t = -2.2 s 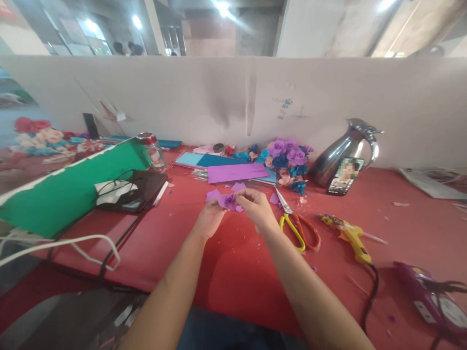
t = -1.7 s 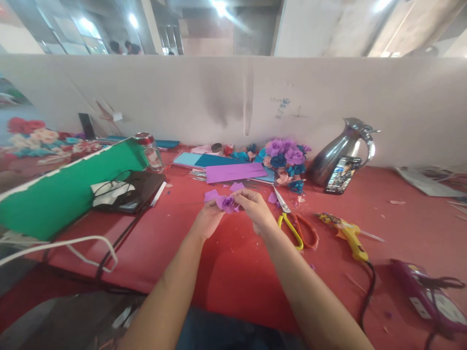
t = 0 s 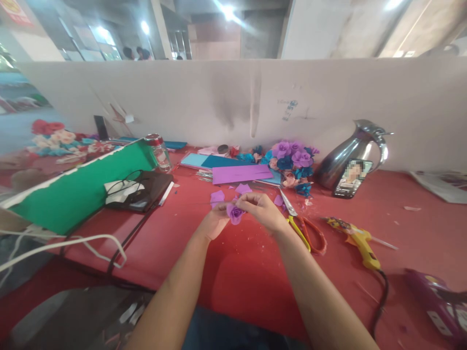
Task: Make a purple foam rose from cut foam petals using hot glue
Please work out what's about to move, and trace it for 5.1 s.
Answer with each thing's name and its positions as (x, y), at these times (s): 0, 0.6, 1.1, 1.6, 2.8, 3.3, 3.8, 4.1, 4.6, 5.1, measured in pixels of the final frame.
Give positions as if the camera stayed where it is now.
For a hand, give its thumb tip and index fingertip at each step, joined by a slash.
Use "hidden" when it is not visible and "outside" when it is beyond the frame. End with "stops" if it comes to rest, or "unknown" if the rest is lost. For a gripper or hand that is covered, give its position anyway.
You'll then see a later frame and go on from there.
purple foam rose: (234, 212) (229, 212) (228, 208) (226, 209) (234, 201) (238, 194) (234, 189) (233, 193) (232, 196) (225, 196)
left hand: (236, 213)/(234, 215) (229, 211)/(230, 208) (228, 206)/(228, 209) (225, 203)/(228, 208) (232, 204)/(233, 198) (231, 199)/(229, 191) (233, 203)/(235, 197) (232, 206)/(234, 203) (233, 205)/(234, 203) (229, 199)/(228, 193)
right hand: (236, 202)/(239, 211) (235, 204)/(232, 205) (237, 200)/(235, 204) (236, 209)/(235, 209) (241, 197)/(239, 200) (230, 202)/(234, 204) (232, 203)/(232, 203) (233, 205)/(234, 207) (233, 206)/(231, 209) (238, 195)/(238, 202)

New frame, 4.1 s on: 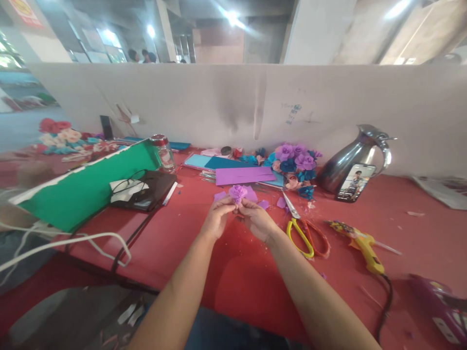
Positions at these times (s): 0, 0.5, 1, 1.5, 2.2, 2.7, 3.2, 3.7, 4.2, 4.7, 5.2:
left hand: (236, 207)/(238, 204) (237, 206)/(238, 203) (233, 200)/(232, 194) (235, 202)/(233, 195) stops
right hand: (238, 206)/(238, 207) (238, 206)/(235, 210) (243, 195)/(243, 203) (241, 200)/(239, 205) (240, 205)/(238, 204) (242, 204)/(240, 204) (242, 203)/(240, 204) (240, 202)/(240, 204) stops

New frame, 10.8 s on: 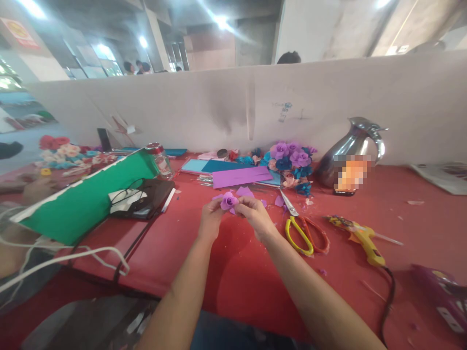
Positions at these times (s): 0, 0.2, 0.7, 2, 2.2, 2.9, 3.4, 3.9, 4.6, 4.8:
right hand: (235, 207)/(237, 211) (234, 206)/(235, 212) (234, 207)/(235, 210) (241, 198)/(242, 206) (240, 201)/(242, 205) (237, 202)/(239, 207) (243, 197)/(242, 204) (238, 199)/(237, 202) (232, 211)/(230, 211) (232, 212)/(231, 211)

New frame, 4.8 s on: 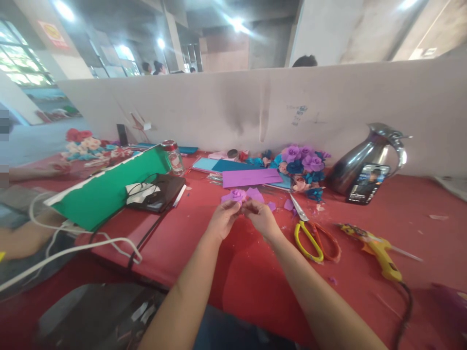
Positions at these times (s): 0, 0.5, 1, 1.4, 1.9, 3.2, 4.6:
purple foam rose: (237, 195) (239, 201) (239, 204) (240, 204) (218, 189) (209, 200) (217, 198)
left hand: (242, 204)/(241, 202) (243, 207)/(241, 201) (243, 210)/(243, 206) (245, 210)/(245, 204) (227, 194)/(226, 200) (222, 197)/(222, 195) (233, 201)/(233, 200)
right hand: (242, 211)/(241, 210) (242, 209)/(238, 207) (241, 210)/(241, 210) (240, 210)/(238, 209) (262, 202)/(257, 200) (238, 211)/(233, 207) (249, 211)/(246, 211)

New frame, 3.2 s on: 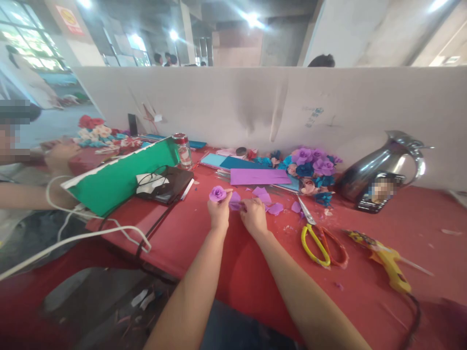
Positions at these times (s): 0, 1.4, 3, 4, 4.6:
purple foam rose: (217, 194) (225, 193) (224, 192) (238, 198) (232, 199)
yellow hot glue gun: (385, 256) (385, 256) (385, 256) hidden (318, 220)
purple foam petal: hidden (250, 207) (250, 205) (253, 220) (245, 222)
left hand: (230, 192)/(230, 191) (241, 197)/(241, 197) (247, 196)/(240, 198) (252, 214)/(248, 213) (245, 216)/(237, 215)
right hand: (245, 208)/(240, 204) (256, 209)/(252, 209) (254, 201)/(253, 196) unknown

